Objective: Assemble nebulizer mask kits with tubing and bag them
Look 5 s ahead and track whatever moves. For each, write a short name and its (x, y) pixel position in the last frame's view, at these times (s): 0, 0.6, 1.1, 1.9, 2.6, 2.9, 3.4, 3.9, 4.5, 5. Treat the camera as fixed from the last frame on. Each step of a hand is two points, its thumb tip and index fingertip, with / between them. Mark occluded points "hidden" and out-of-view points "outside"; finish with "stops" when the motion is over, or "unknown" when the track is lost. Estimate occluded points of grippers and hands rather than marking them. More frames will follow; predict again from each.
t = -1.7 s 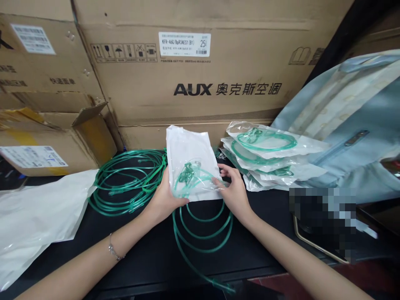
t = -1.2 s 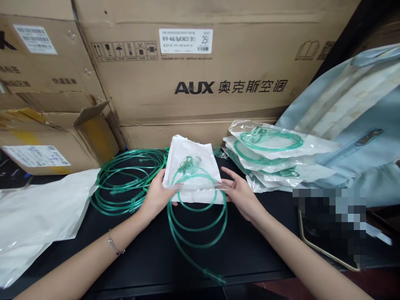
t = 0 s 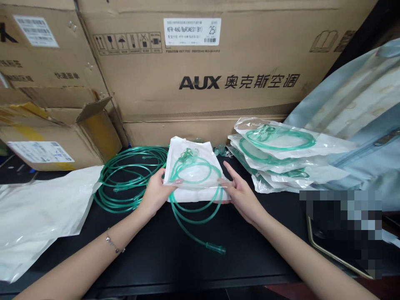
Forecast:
coiled green tubing with mask: (196, 190) (197, 183) (198, 176) (200, 174) (195, 172) (196, 172) (196, 172) (196, 168) (193, 168) (194, 171)
left hand: (184, 180)/(175, 176) (188, 185)/(188, 182) (190, 193)/(189, 182) (190, 198)/(190, 181) (192, 194)/(186, 180) (192, 195)/(187, 181) (193, 195)/(188, 180) (191, 187)/(186, 174) (188, 183)/(183, 174) (190, 198)/(187, 183)
right hand: (217, 181)/(224, 161) (217, 178)/(212, 177) (216, 178)/(212, 181) (228, 219)/(216, 210) (230, 199)/(223, 178) (220, 187)/(218, 180) (215, 188)/(216, 183) (218, 185)/(214, 182) (212, 175)/(206, 178) (216, 178)/(215, 191)

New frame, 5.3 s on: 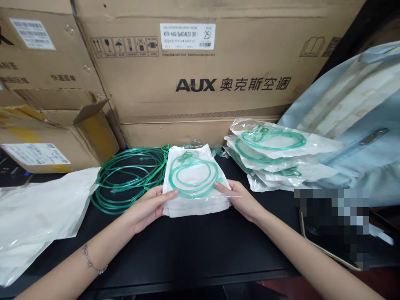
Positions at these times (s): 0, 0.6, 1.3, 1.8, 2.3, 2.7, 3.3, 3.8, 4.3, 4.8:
clear and white packaging pouch: (194, 179) (202, 175) (202, 220) (192, 211) (197, 204) (200, 201) (202, 188) (204, 195) (202, 192) (200, 192)
coiled green tubing with mask: (193, 174) (199, 170) (209, 211) (197, 197) (198, 191) (199, 190) (198, 177) (201, 182) (198, 178) (196, 180)
left hand: (180, 189)/(184, 188) (182, 197)/(185, 188) (227, 167)/(221, 166) (193, 159)/(192, 158) (187, 153)/(188, 155) (188, 157)/(188, 156) (179, 148)/(177, 147) (184, 151)/(183, 149) (182, 148)/(181, 146) (180, 151)/(178, 148)
right hand: (214, 183)/(211, 190) (229, 187)/(219, 176) (232, 169)/(215, 162) (204, 149)/(200, 148) (197, 158)/(193, 152) (197, 154)/(197, 148) (205, 140)/(205, 136) (228, 127)/(229, 125) (209, 133)/(208, 140) (203, 145)/(206, 144)

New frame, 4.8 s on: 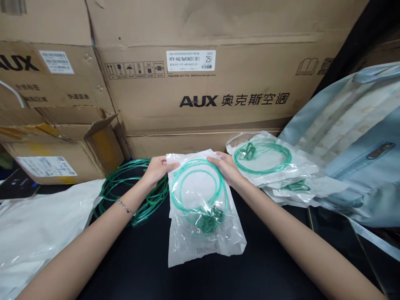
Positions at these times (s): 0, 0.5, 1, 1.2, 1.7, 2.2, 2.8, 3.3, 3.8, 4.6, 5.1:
clear and white packaging pouch: (202, 207) (196, 199) (195, 192) (194, 191) (193, 196) (185, 152) (251, 155) (289, 146) (304, 146) (276, 157) (281, 156)
coiled green tubing with mask: (199, 194) (195, 188) (195, 182) (193, 183) (193, 185) (183, 143) (250, 149) (285, 138) (296, 141) (270, 152) hidden
stack of bagged mask kits: (278, 171) (278, 171) (278, 171) (278, 171) (278, 171) (276, 173) (298, 181) (296, 184) (289, 181) (273, 182) (272, 178)
left hand: (183, 164)/(181, 161) (184, 160)/(185, 161) (187, 187)/(183, 176) (185, 185)/(180, 175) (186, 189)/(178, 174) (183, 151)/(170, 140) (240, 152)/(230, 145) (274, 138)/(258, 129) (290, 153)/(271, 144) (268, 149)/(268, 148) (246, 177)/(233, 167)
right hand: (206, 158)/(209, 157) (207, 155)/(209, 154) (212, 150)/(213, 149) (210, 157)/(211, 152) (208, 197)/(209, 178) (219, 187)/(214, 175) (227, 179)/(220, 163) (241, 173)/(237, 168) (285, 153)/(279, 151) (280, 158)/(278, 162) (295, 147)/(288, 155)

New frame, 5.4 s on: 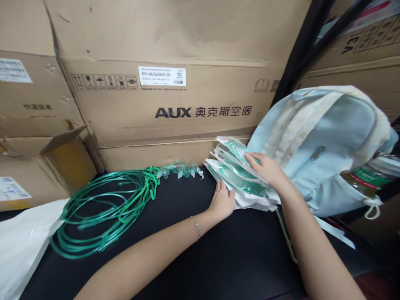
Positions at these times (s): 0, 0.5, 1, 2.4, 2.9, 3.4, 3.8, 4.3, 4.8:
clear green nebulizer mask: hidden hidden hidden (189, 171) (189, 171) (189, 171) (187, 172) (185, 175) (177, 184)
left hand: (233, 190)/(225, 176) (234, 189)/(223, 178) (198, 213)/(204, 196) (167, 238)/(175, 212) (166, 238)/(175, 212) (168, 232)/(173, 215) (181, 178)/(186, 166) (179, 185)/(180, 175) (174, 180)/(172, 166)
right hand: (243, 154)/(241, 156) (275, 144)/(263, 145) (188, 206)/(180, 188) (176, 232)/(171, 209) unknown

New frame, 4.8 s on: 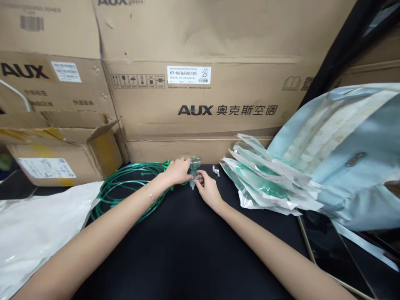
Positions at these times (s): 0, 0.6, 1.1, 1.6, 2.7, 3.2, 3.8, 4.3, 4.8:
clear green nebulizer mask: (196, 179) (196, 179) (191, 180) (189, 188) (190, 194) (189, 196) (189, 193) (192, 194) (193, 202)
bunch of clear green masks: (191, 167) (186, 171) (182, 175) (182, 171) stops
small metal nose clip: hidden hidden hidden hidden hidden hidden (202, 181) (201, 187) (196, 197)
bunch of small metal nose clips: (216, 171) (216, 171) (216, 171) (216, 171) hidden hidden (195, 180) stops
right hand: (195, 181)/(194, 173) (196, 182)/(196, 174) (193, 183)/(192, 175) (195, 195)/(195, 180) (205, 172)/(208, 167) unknown

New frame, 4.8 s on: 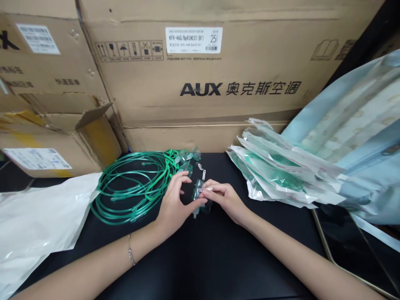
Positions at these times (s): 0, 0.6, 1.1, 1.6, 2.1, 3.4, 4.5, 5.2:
clear green nebulizer mask: (201, 197) (201, 196) (202, 197) (202, 197) (202, 197) (206, 199) (201, 203) (207, 210)
small metal nose clip: (204, 190) (199, 186) (201, 188) (201, 192) (202, 192) (203, 191) (203, 197) (205, 200)
left hand: (202, 198)/(195, 187) (197, 191)/(197, 186) (199, 192)/(199, 193) (200, 194)/(194, 194) (202, 196)/(193, 195) (199, 191)/(190, 190) (200, 194)/(196, 193) (205, 203)/(203, 188)
right hand: (202, 192)/(200, 198) (201, 198)/(202, 182) (202, 192)/(199, 186) (202, 195)/(199, 191) (203, 192)/(201, 193) (209, 185)/(207, 189) (208, 198)/(211, 199) (207, 194)/(213, 202)

